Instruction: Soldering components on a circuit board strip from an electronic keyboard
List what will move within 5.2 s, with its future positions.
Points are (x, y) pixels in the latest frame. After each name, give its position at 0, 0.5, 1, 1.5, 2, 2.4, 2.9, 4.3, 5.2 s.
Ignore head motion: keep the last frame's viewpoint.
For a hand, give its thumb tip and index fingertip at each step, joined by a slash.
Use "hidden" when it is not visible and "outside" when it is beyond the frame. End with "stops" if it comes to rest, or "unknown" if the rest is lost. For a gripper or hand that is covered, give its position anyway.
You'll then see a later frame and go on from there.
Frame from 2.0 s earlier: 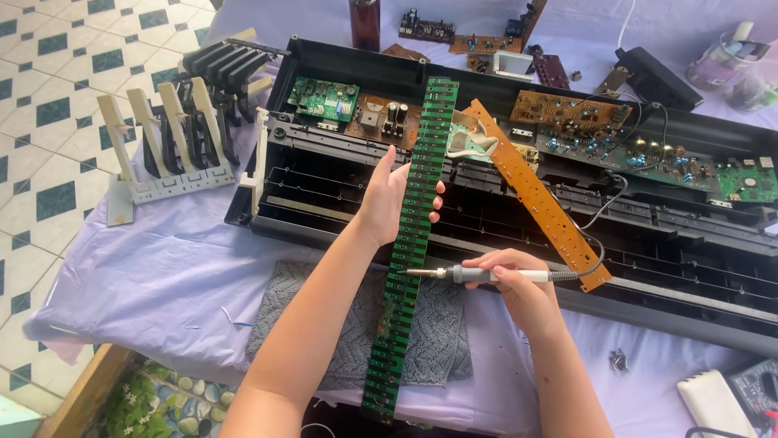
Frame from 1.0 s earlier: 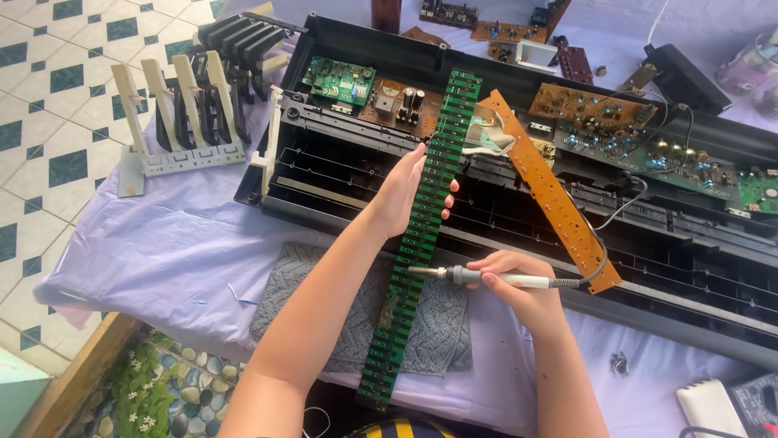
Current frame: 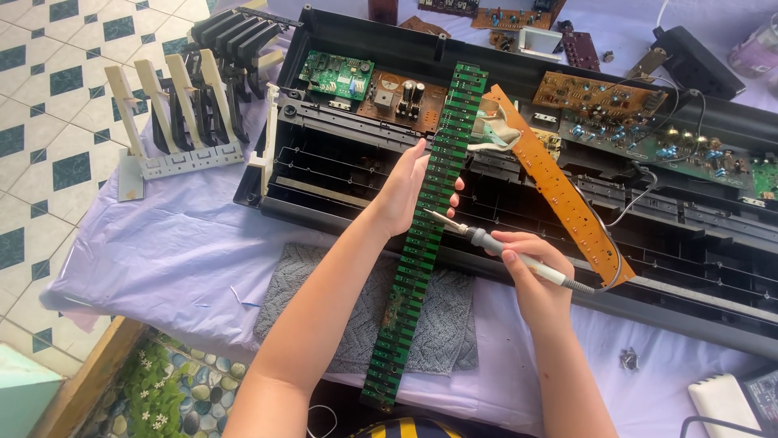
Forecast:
grey and white soldering iron: (498, 248) (497, 243) (495, 262) (498, 257) (501, 249) (500, 245) (501, 240) (516, 176) (519, 181)
right hand: (505, 251)/(507, 253) (501, 249)/(504, 250) (497, 257)/(500, 258) (504, 251)/(505, 252) (514, 245)/(511, 248) (517, 245)/(511, 249) (510, 245)/(512, 243) (532, 175)/(532, 179) (540, 177)/(540, 171)

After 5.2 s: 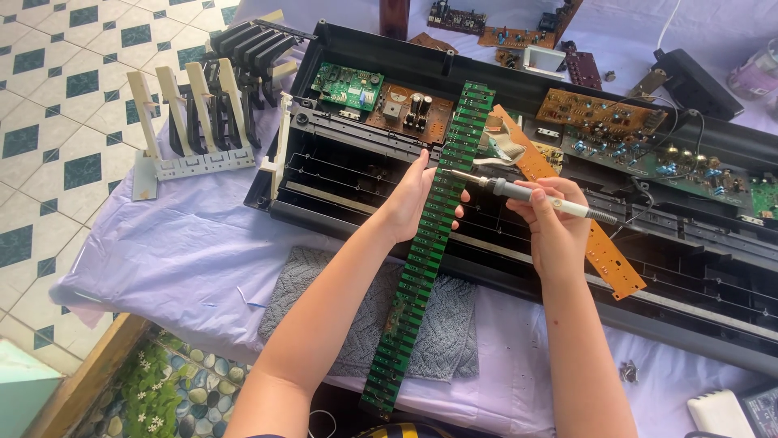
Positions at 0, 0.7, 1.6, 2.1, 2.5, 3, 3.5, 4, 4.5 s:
grey and white soldering iron: (520, 192) (520, 193) (521, 195) (519, 197) (526, 198) (515, 200) (521, 200) (525, 201) (517, 177)

